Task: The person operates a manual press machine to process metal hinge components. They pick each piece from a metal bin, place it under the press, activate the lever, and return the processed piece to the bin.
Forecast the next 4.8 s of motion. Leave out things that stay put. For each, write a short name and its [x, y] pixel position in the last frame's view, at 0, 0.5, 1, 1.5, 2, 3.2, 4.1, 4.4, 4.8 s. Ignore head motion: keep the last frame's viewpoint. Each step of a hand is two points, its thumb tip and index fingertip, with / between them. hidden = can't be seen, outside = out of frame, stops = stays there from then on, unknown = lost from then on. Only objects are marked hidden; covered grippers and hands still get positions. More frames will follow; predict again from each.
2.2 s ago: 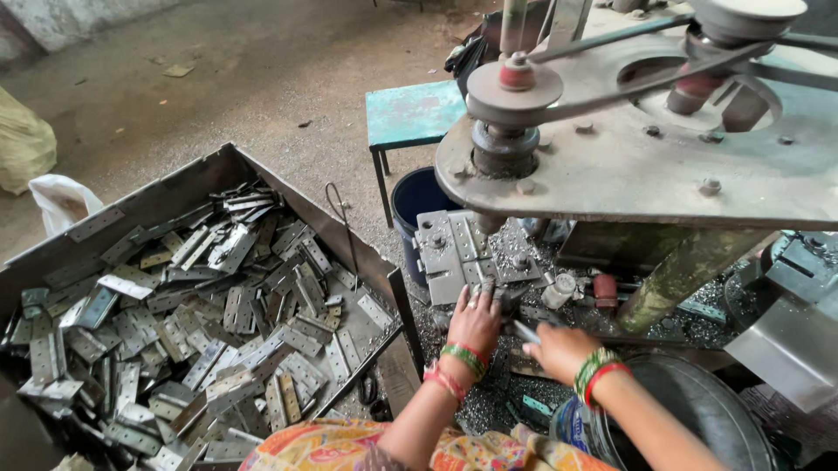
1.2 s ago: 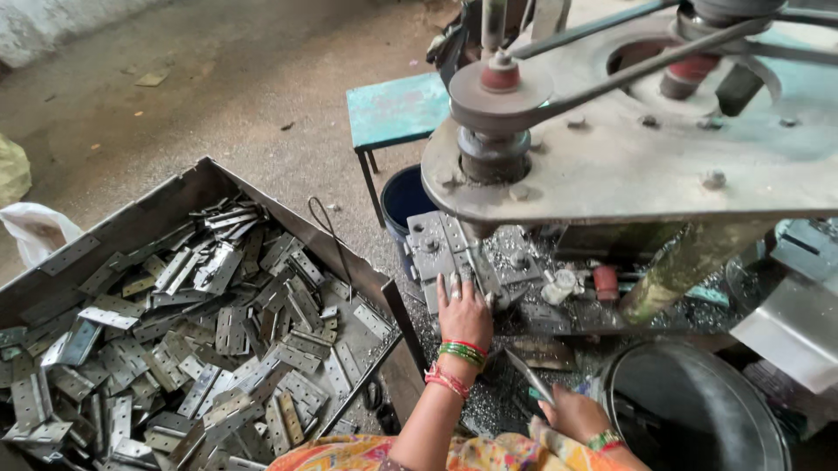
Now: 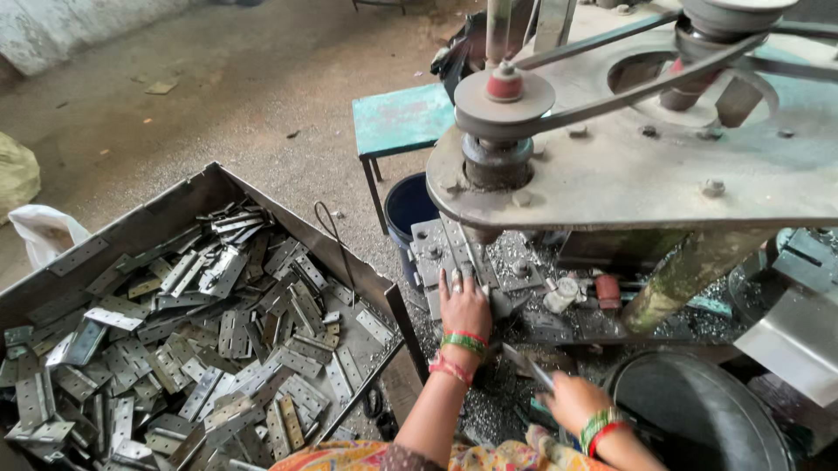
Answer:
metal press lever handle: [534, 372] [538, 376] [539, 384] [535, 361] [533, 358] [535, 386] [531, 373] [546, 364] [552, 355]
grey steel hinge: [471, 264] [469, 256] [460, 250] [509, 320] [455, 283] [470, 269] [458, 245] stops
left hand: [478, 288]/[474, 283] [476, 281]/[472, 279] [472, 275]/[470, 273] [494, 338]/[492, 327] [466, 302]/[449, 277] [483, 291]/[473, 286] [477, 272]/[469, 273] [455, 305]/[456, 285] [293, 392]/[283, 388]
right hand: [539, 389]/[558, 385] [541, 395]/[558, 388] [540, 398]/[557, 392] [541, 343]/[566, 321] [540, 347]/[564, 326] [542, 408]/[555, 403] [536, 399]/[553, 394] [545, 391]/[565, 384] [551, 374]/[575, 372]

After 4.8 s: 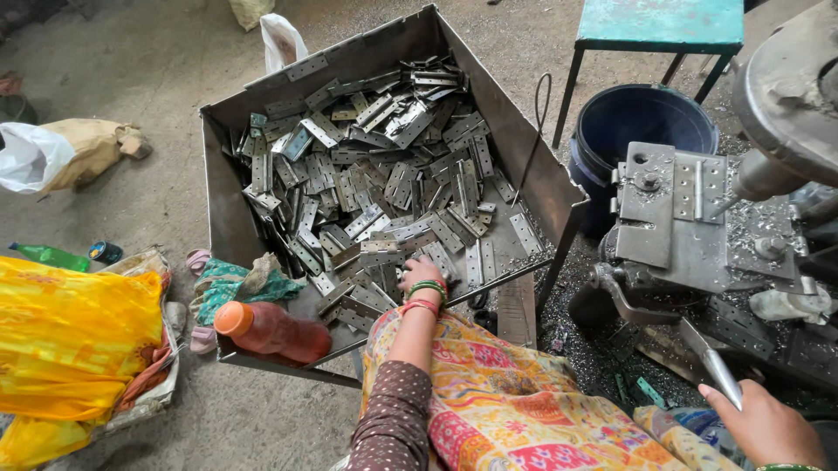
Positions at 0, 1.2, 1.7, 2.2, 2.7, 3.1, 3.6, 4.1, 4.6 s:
metal press lever handle: [717, 372] [694, 369] [691, 371] [671, 383] [675, 381] [671, 391] [668, 392] [724, 374] [715, 372]
brass-tinted hinge: [416, 262] [600, 218] [659, 256] [663, 250] [663, 231] [663, 228] [662, 208] [678, 310] [639, 239]
left hand: [427, 264]/[419, 256] [625, 234]/[614, 208] [699, 290]/[671, 258] [700, 276]/[682, 252] [682, 259]/[674, 248] [682, 254]/[667, 249] [678, 241]/[673, 236] [684, 332]/[688, 314] [680, 281]/[676, 249]
right hand: [706, 388]/[735, 402] [679, 389]/[709, 403] [678, 389]/[708, 397] [667, 402]/[694, 408] [669, 406]/[693, 413] [665, 415]/[681, 423] [666, 413]/[686, 418] [735, 372]/[781, 368] [734, 374]/[781, 368]

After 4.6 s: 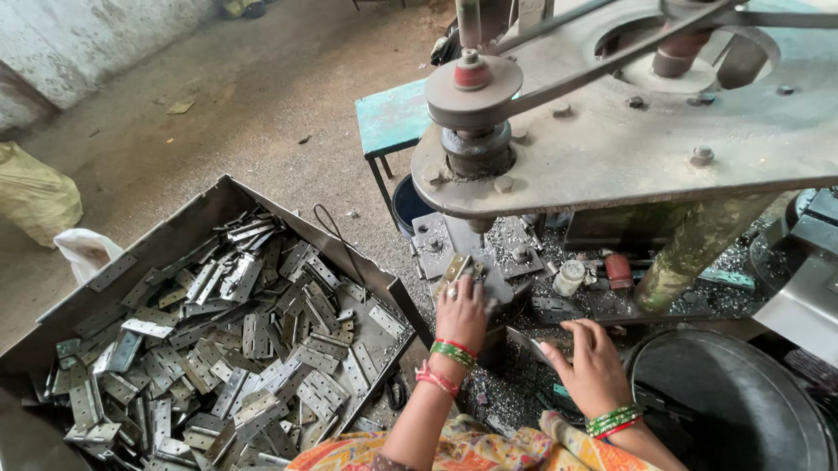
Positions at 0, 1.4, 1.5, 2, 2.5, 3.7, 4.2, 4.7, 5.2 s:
metal press lever handle: [538, 351] [544, 372] [546, 365] [547, 366] [545, 363] [570, 340] [553, 350] [546, 356] [548, 370]
brass-tinted hinge: [462, 272] [478, 270] [480, 270] [475, 257] [467, 243] [466, 230] stops
dull steel hinge: hidden hidden hidden hidden hidden [281, 372] [352, 315] [500, 297] [482, 269]
left hand: [486, 295]/[472, 273] [495, 296]/[479, 285] [495, 288]/[481, 285] [484, 281]/[479, 276] [483, 276]/[477, 278] [286, 376]/[286, 370] [354, 327]/[349, 321] [517, 322]/[487, 293] [499, 285]/[476, 273]
right hand: [546, 345]/[569, 322] [551, 401]/[561, 388] [552, 390]/[568, 374] [554, 383]/[567, 360] [550, 387]/[568, 373] [574, 365]/[597, 356] [554, 372]/[576, 364] [545, 380]/[567, 367] [555, 392]/[572, 378]

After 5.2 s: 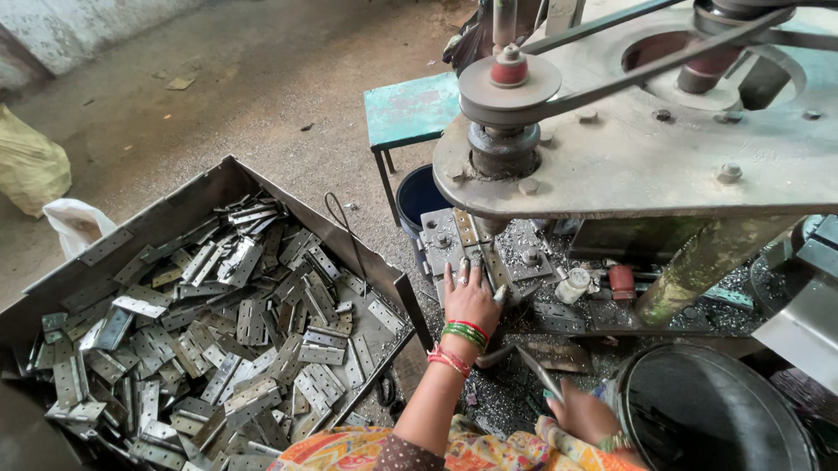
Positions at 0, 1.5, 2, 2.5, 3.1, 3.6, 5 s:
metal press lever handle: [543, 377] [541, 372] [536, 357] [536, 361] [538, 362] [543, 375] [550, 367]
dull steel hinge: [487, 271] [471, 246] [494, 284] [479, 286] [489, 281] [487, 275] [463, 227]
left hand: [503, 288]/[480, 274] [483, 272]/[478, 269] [494, 325]/[493, 305] [494, 293]/[493, 282] [509, 302]/[487, 288] [505, 293]/[485, 279] [475, 283]/[475, 276]
right hand: [548, 400]/[566, 387] [547, 399]/[563, 392] [546, 363]/[567, 348] [545, 363]/[570, 341] [547, 367]/[568, 346] [549, 401]/[569, 391] [554, 393]/[570, 388]

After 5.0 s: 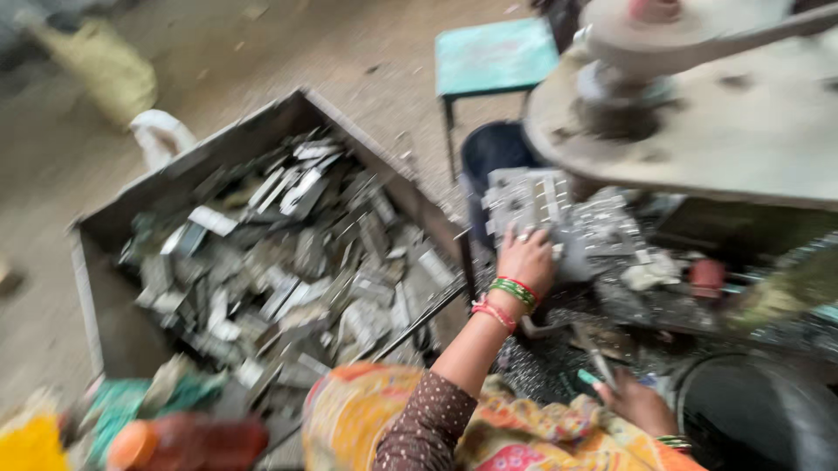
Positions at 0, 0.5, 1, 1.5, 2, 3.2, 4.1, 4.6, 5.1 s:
metal press lever handle: [601, 366] [625, 361] [628, 363] [615, 360] [601, 361] [600, 361] [600, 370] [592, 383] [594, 375]
tarnished steel hinge: hidden hidden [358, 290] [380, 296] [517, 248] [559, 245] [559, 226] [553, 231] [554, 215]
left hand: [547, 262]/[548, 257] [392, 281]/[379, 261] [383, 316]/[373, 294] [373, 306]/[380, 295] [519, 286]/[522, 271] [565, 276]/[555, 265] [563, 262]/[553, 258] [562, 268]/[553, 268] [562, 252]/[552, 256]
right hand: [600, 392]/[617, 392] [619, 385]/[648, 388] [624, 385]/[651, 387] [610, 383]/[636, 386] [593, 377]/[618, 379] [600, 386]/[620, 383] [597, 391]/[622, 388] [590, 400]/[613, 397] [588, 392]/[611, 388]

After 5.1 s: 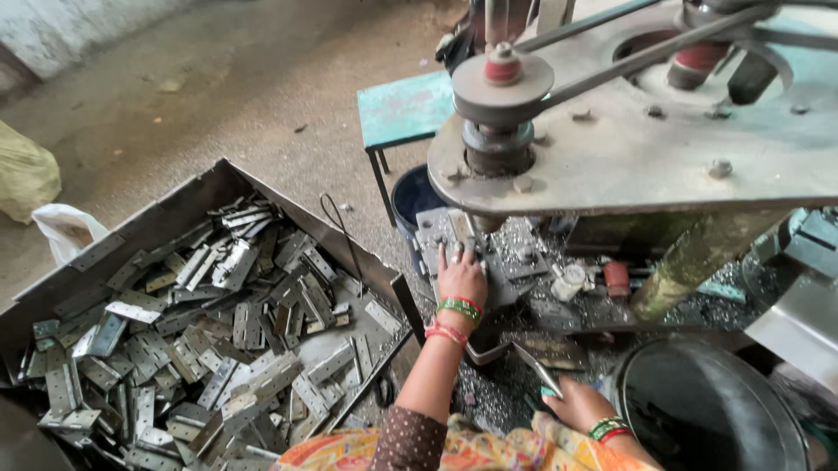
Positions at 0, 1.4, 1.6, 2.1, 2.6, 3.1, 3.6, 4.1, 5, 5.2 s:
metal press lever handle: [541, 373] [541, 358] [539, 357] [540, 370] [542, 371] [541, 363] [543, 370] [542, 378] [569, 356] [562, 359]
tarnished steel hinge: [467, 233] [473, 292] [485, 278] [484, 272] [483, 263] [478, 244] [474, 241] [462, 242] [485, 228] [485, 228]
left hand: [482, 266]/[476, 271] [495, 320]/[467, 288] [508, 299]/[483, 281] [500, 291]/[483, 278] [496, 287]/[480, 275] [485, 281]/[480, 276] [482, 276]/[476, 274] [481, 282]/[479, 282] [293, 367]/[292, 366] [282, 360]/[283, 361]
right hand: [539, 391]/[558, 381] [547, 347]/[570, 329] [547, 352]/[567, 333] [545, 395]/[563, 381] [543, 395]/[558, 382] [541, 397]/[556, 392] [544, 401]/[562, 395] [549, 407]/[566, 400] [568, 379]/[590, 372] [561, 382]/[583, 376]

